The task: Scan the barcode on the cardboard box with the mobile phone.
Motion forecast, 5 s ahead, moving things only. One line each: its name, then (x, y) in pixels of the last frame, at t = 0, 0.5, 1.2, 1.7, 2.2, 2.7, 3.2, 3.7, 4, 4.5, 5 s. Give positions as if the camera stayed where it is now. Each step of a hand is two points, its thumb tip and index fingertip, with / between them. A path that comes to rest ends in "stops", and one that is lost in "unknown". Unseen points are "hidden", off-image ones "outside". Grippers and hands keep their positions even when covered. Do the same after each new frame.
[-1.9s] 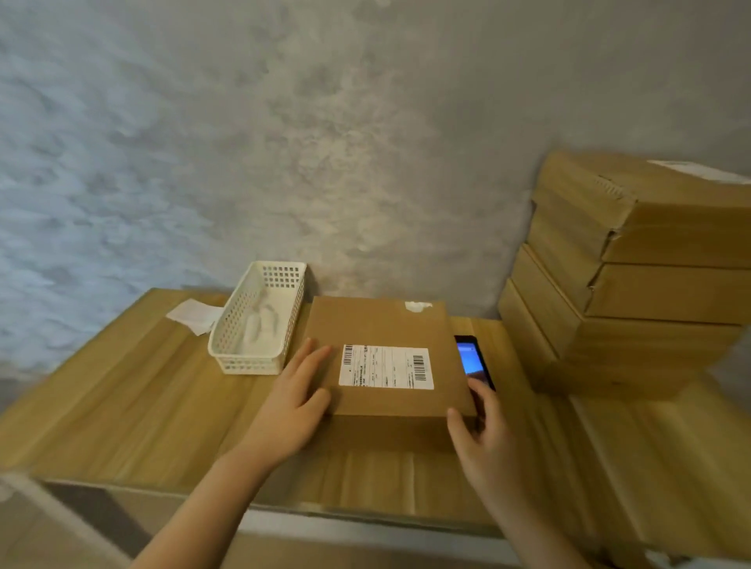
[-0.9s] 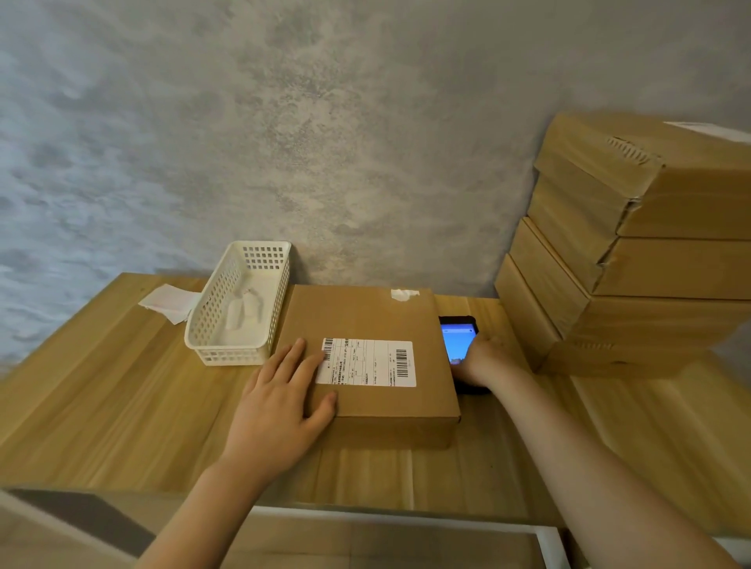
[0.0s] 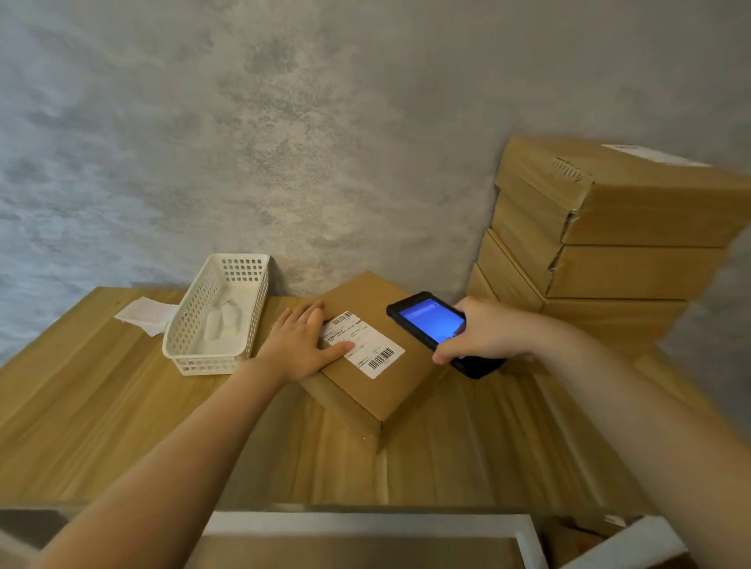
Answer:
cardboard box with shipping label: (370, 352) (377, 350) (377, 353) (368, 349) (360, 344) (361, 345) (361, 344) (360, 342) (358, 341) (360, 343) (354, 343)
black mobile phone scanner: (444, 333) (423, 335) (407, 334) (415, 336) (414, 323) (411, 337) (413, 347) (429, 332) (459, 322) (455, 356) (458, 357)
left hand: (354, 343)/(328, 316) (342, 338)/(303, 309) (332, 337)/(305, 301) (319, 329)/(301, 299) (309, 321)/(296, 297) (307, 322)/(295, 299) (306, 320)/(294, 297) (306, 320)/(294, 298) (310, 324)/(300, 304) (326, 354)/(315, 324) (279, 341)/(283, 318)
right hand: (429, 365)/(444, 340) (398, 351)/(432, 340) (381, 342)/(413, 336) (388, 343)/(421, 343) (385, 327)/(418, 332) (380, 338)/(417, 346) (382, 351)/(423, 354) (402, 342)/(441, 338) (437, 333)/(463, 336) (438, 365)/(478, 352) (399, 316)/(420, 290)

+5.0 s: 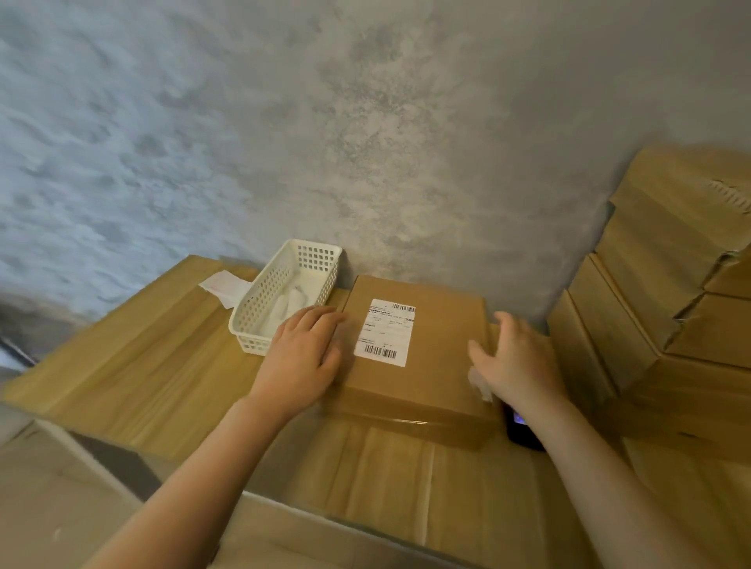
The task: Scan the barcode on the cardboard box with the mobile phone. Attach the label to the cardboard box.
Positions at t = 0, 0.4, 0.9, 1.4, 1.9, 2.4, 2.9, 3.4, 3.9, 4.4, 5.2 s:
white sticker label with red border: (225, 286) (225, 286) (237, 290) (223, 275) (293, 279) (344, 300) (354, 302) (375, 299) (368, 302) (356, 283) (355, 282)
left hand: (339, 341)/(346, 317) (208, 292)/(216, 278) (218, 278)/(210, 274) (202, 257)/(205, 265) (267, 254)/(271, 267) (322, 273)/(330, 279) (350, 297)/(347, 293) (345, 309)/(348, 310) (339, 312)/(336, 313) (337, 299)/(345, 295) (346, 307)/(352, 298)
right hand: (469, 337)/(497, 312) (279, 281)/(292, 263) (246, 295)/(260, 280) (259, 291)/(263, 280) (313, 284)/(304, 282) (369, 313)/(359, 316) (354, 309)/(346, 309) (349, 311)/(343, 314) (342, 315)/(336, 318) (346, 301)/(337, 302) (345, 290)/(343, 303)

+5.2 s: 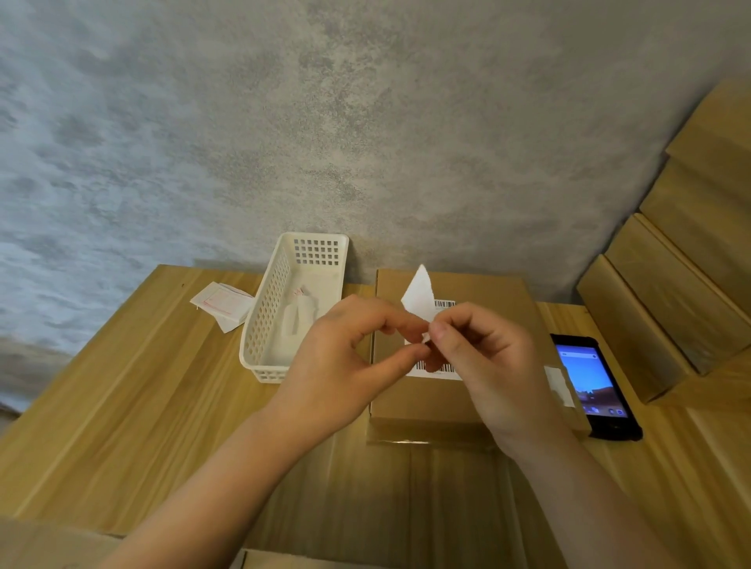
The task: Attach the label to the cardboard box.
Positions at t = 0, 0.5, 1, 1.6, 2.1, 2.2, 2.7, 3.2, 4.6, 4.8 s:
white sticker label with red border: (419, 300) (418, 320) (417, 311) (404, 297) (401, 297) (402, 299) (403, 305) (432, 323) (397, 348) (349, 321)
left hand: (428, 345)/(432, 330) (351, 302)/(375, 325) (359, 302)/(364, 317) (349, 295)/(354, 309) (347, 296)/(352, 310) (347, 298)/(352, 312) (352, 302)/(356, 307) (410, 342)/(416, 328) (393, 349)/(392, 349) (313, 312)/(315, 317)
right hand: (423, 321)/(418, 336) (461, 316)/(462, 338) (484, 299)/(443, 312) (435, 345)/(425, 338) (441, 352)/(427, 346) (443, 353)/(427, 348) (433, 347)/(426, 353) (420, 348)/(411, 349) (396, 358)/(401, 369) (389, 332)/(392, 345)

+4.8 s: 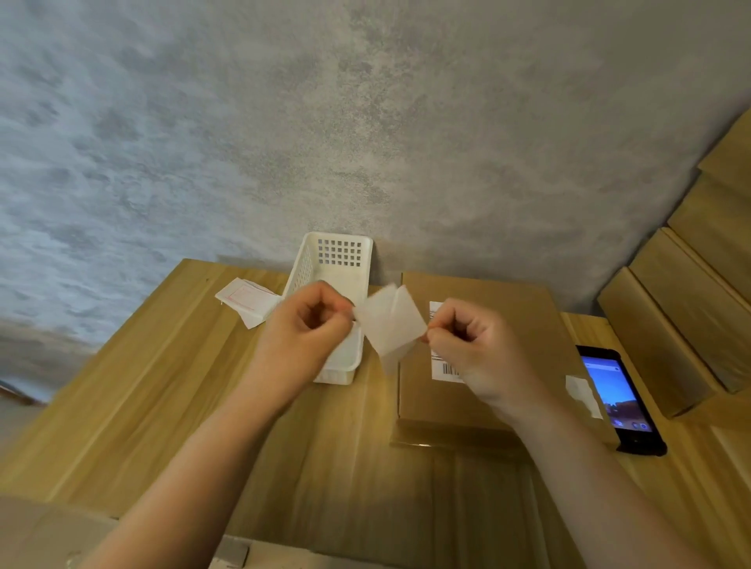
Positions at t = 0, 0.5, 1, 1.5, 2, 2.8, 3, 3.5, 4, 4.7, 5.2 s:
white sticker label with red border: (385, 323) (209, 284) (222, 299) (246, 296) (335, 295) (557, 383) (559, 391) (549, 393) (557, 397) (560, 395) (551, 396)
white label backing paper: (405, 319) (378, 288) (310, 309) hidden hidden hidden hidden hidden hidden hidden hidden
left hand: (350, 313)/(352, 317) (166, 290)/(171, 292) (195, 299)/(196, 299) (224, 298)/(223, 300) (321, 325)/(325, 310) (524, 353)/(522, 354) (525, 359)/(521, 359) (523, 366)/(516, 361) (549, 398)/(558, 391) (545, 439)/(551, 399) (448, 371)/(428, 321)
right hand: (423, 336)/(427, 348) (379, 281)/(385, 295) (316, 285)/(323, 294) (293, 275)/(299, 286) (359, 310)/(350, 318) (590, 377)/(590, 396) (591, 385)/(600, 402) (576, 387)/(593, 401) (583, 401)/(557, 377) (592, 439)/(581, 404) (557, 374)/(559, 326)

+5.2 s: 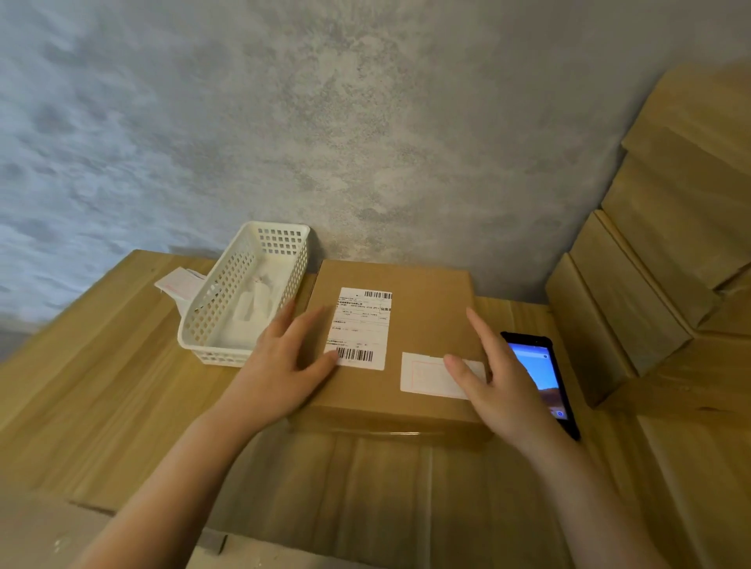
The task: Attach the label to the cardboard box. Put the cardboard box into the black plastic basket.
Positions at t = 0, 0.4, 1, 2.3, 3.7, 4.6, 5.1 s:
cardboard box with shipping label: (391, 347) (389, 347) outside outside outside outside outside
left hand: (340, 353)/(329, 304) (347, 365)/(331, 313) outside outside outside outside outside
right hand: (446, 356)/(463, 309) (445, 368)/(460, 323) (6, 362)/(19, 301) outside outside outside outside

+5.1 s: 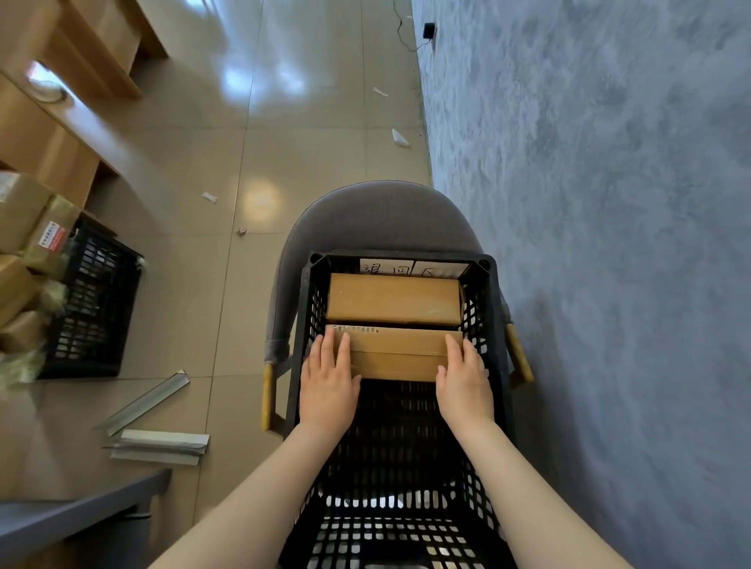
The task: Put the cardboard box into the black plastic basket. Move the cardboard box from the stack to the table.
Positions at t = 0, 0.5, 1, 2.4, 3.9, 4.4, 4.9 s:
cardboard box with shipping label: (394, 352) (395, 358) (396, 369) hidden hidden hidden hidden
left hand: (360, 374)/(342, 332) (367, 378)/(353, 335) (375, 421)/(382, 374) unknown
right hand: (444, 366)/(453, 334) (442, 376)/(454, 336) (482, 448)/(504, 402) unknown

